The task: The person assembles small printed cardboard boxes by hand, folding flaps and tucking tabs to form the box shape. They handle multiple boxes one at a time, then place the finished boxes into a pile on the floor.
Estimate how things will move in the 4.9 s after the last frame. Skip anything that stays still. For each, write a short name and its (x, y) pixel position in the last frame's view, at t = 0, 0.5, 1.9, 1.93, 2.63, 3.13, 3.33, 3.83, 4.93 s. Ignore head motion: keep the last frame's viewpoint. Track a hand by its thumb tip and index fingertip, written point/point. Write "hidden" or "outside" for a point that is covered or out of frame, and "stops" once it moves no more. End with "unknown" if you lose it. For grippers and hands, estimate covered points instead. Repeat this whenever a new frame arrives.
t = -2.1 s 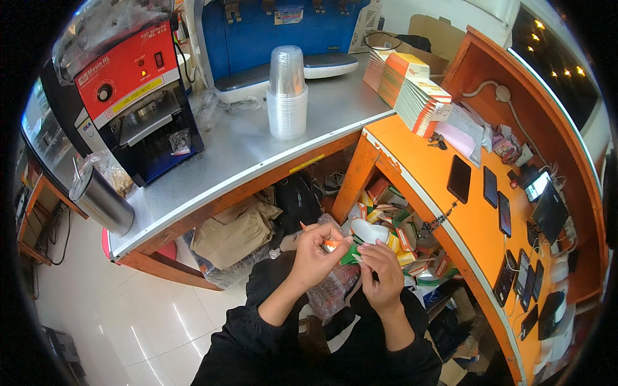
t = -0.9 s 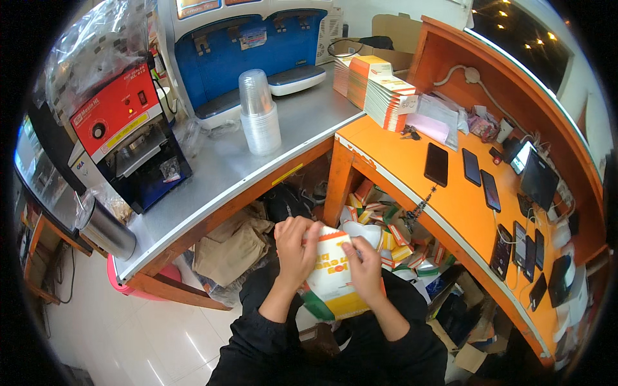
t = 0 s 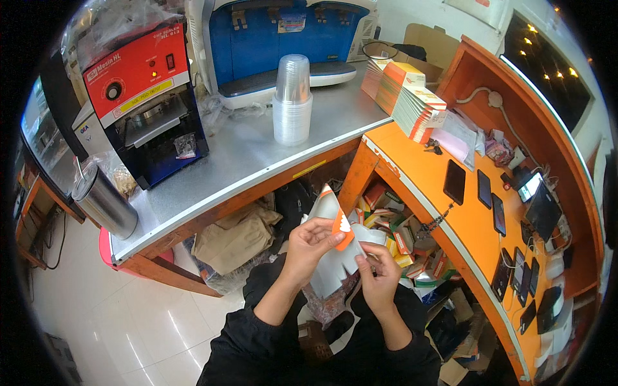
printed cardboard food box: (331, 246) (339, 244) (391, 252) (388, 257) (326, 214) (342, 246) (331, 234) (330, 222) (361, 246)
left hand: (341, 235)/(339, 225) (358, 253)/(362, 245) (361, 266)/(357, 240) (360, 266)/(356, 239) (295, 211)/(291, 204) (321, 235)/(323, 239) (307, 228)/(309, 226) (310, 235)/(312, 230) (333, 250)/(338, 249)
right hand: (355, 259)/(361, 245) (372, 247)/(374, 249) (431, 236)/(425, 222) (433, 236)/(426, 222) (365, 251)/(368, 238) (372, 270)/(374, 269) (375, 262)/(378, 260) (371, 259)/(375, 257) (403, 237)/(410, 230)

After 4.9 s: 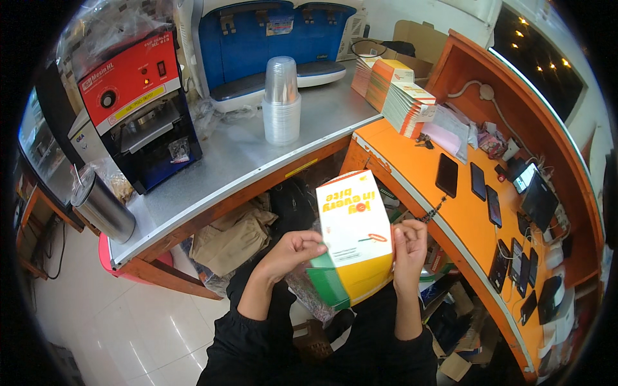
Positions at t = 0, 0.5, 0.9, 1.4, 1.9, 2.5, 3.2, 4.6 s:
printed cardboard food box: (353, 241) (316, 202) (301, 238) (303, 218) (344, 247) (347, 247) (353, 256) (338, 332)
left hand: (326, 246)/(330, 245) (326, 230)/(325, 227) (343, 251)/(340, 237) (341, 244)/(335, 232) (318, 225)/(356, 246) (327, 232)/(324, 233) (336, 252)/(334, 245) (360, 344)/(364, 334)
right hand: (395, 231)/(402, 224) (349, 248)/(354, 245) (356, 244)/(360, 245) (344, 263)/(348, 237) (331, 283)/(330, 260) (344, 259)/(345, 251) (386, 231)/(393, 216) (369, 342)/(377, 342)

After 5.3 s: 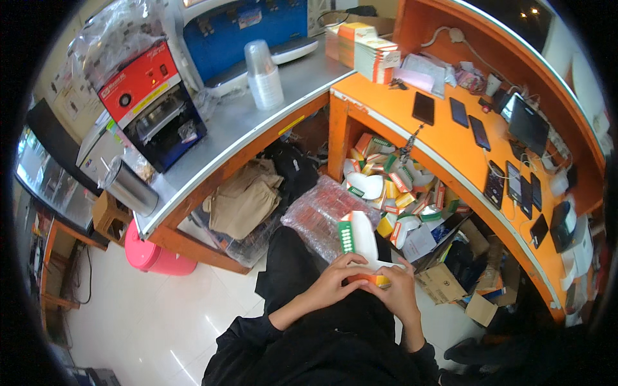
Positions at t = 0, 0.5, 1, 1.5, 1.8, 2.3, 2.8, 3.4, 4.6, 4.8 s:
printed cardboard food box: (361, 249) (371, 264) (339, 253) (357, 248) (370, 240) (351, 197) (349, 231) (340, 239) (304, 233) (308, 245)
left hand: (365, 283)/(372, 270) (355, 290)/(360, 282) (346, 290)/(352, 281) (309, 288)/(311, 280) (321, 278)/(324, 270) (314, 240)/(314, 235) (300, 275)/(305, 266) (266, 299)/(267, 304) (210, 298)/(216, 306) (214, 295)/(218, 302)
right hand: (364, 283)/(376, 276) (382, 272)/(392, 271) (353, 264)/(362, 262) (360, 269)/(369, 269) (369, 263)/(377, 263) (353, 216)/(360, 215) (347, 245)/(354, 248) (338, 253)/(344, 259) (300, 248)/(309, 250) (303, 259)/(313, 262)

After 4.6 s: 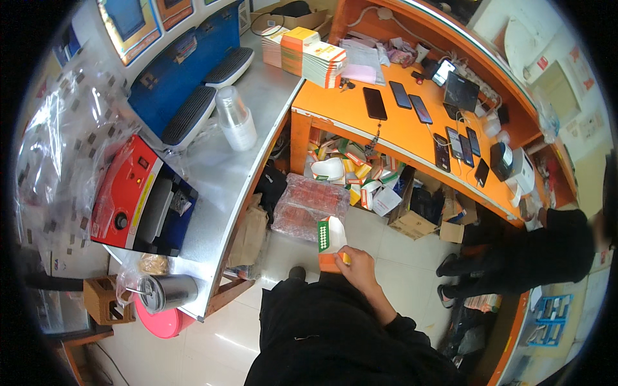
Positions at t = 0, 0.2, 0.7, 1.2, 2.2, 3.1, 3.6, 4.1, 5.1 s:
printed cardboard food box: (332, 245) (338, 252) (345, 240) (354, 258) (334, 230) (314, 208) (314, 209) (306, 211) (308, 211)
left hand: (261, 323)/(267, 326) (262, 319)/(266, 322) (261, 316)/(264, 321) (250, 325)/(252, 331) (316, 304)/(313, 301) (304, 216)/(299, 201) (304, 218)/(311, 208) stops
right hand: (336, 257)/(341, 255) (341, 263)/(346, 261) (349, 252)/(354, 249) (356, 268)/(361, 268) (355, 213)/(352, 218) (335, 206)/(332, 205) (331, 207)/(327, 206) (329, 208)/(328, 206) (350, 331)/(353, 332)

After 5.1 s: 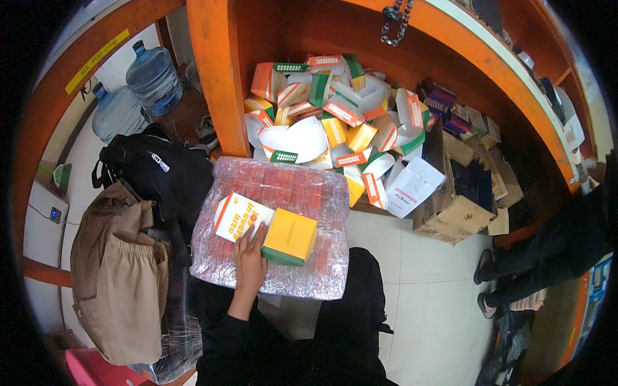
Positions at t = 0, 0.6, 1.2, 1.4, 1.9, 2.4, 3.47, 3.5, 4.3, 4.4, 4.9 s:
printed cardboard food box: (267, 230) (264, 234) (259, 244) (260, 244) (260, 244) (232, 243) (241, 251) (240, 250) (239, 256) stops
printed cardboard food box: (377, 181) (376, 178) (375, 251) (358, 349) (344, 323) (308, 231) (320, 245) (321, 244) (304, 252) stops
printed cardboard food box: (353, 184) (353, 184) (353, 184) (353, 184) (353, 184) (353, 184) (354, 224) (352, 224) (369, 311) (339, 292) (290, 252)
left hand: (260, 253)/(264, 226) (257, 257)/(252, 231) (302, 282)/(263, 226) (340, 363)/(352, 332) (317, 324)/(310, 302) (256, 238)/(255, 218) (287, 244)/(296, 231) (285, 243)/(295, 233) (354, 337)/(356, 311) (337, 319)/(338, 297) (297, 267)/(294, 249)
right hand: outside (366, 195)/(380, 177) (416, 274)/(414, 264) (393, 334)/(380, 324) (345, 321)/(342, 296) (311, 235)/(317, 225) (334, 236)/(339, 216) (333, 233)/(337, 215) (393, 321)/(383, 266) (389, 317)/(393, 237) (347, 251)/(362, 210)

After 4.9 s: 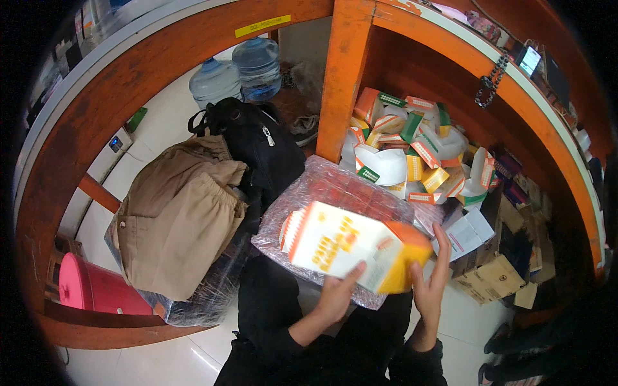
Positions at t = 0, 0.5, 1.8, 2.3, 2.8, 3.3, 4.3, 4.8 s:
printed cardboard food box: (357, 250) (333, 237) (297, 224) (303, 222) (331, 236) (309, 239) (339, 239) (356, 211)
printed cardboard food box: (380, 165) (380, 165) (381, 164) (399, 246) (395, 263) (381, 231) (377, 225) (377, 224)
left hand: (359, 263)/(359, 249) (317, 243)/(280, 230) (343, 261)/(352, 231) (351, 247)/(345, 217) (347, 248)/(344, 220) (315, 226)/(323, 211) (362, 235)/(355, 211) (356, 244)/(354, 229)
right hand: (407, 260)/(429, 231) (349, 239)/(368, 221) (352, 174)/(364, 163) (403, 286)/(406, 269) (372, 281)/(382, 269) (383, 238)/(393, 232) (404, 224)/(411, 217) (476, 195)/(495, 193)

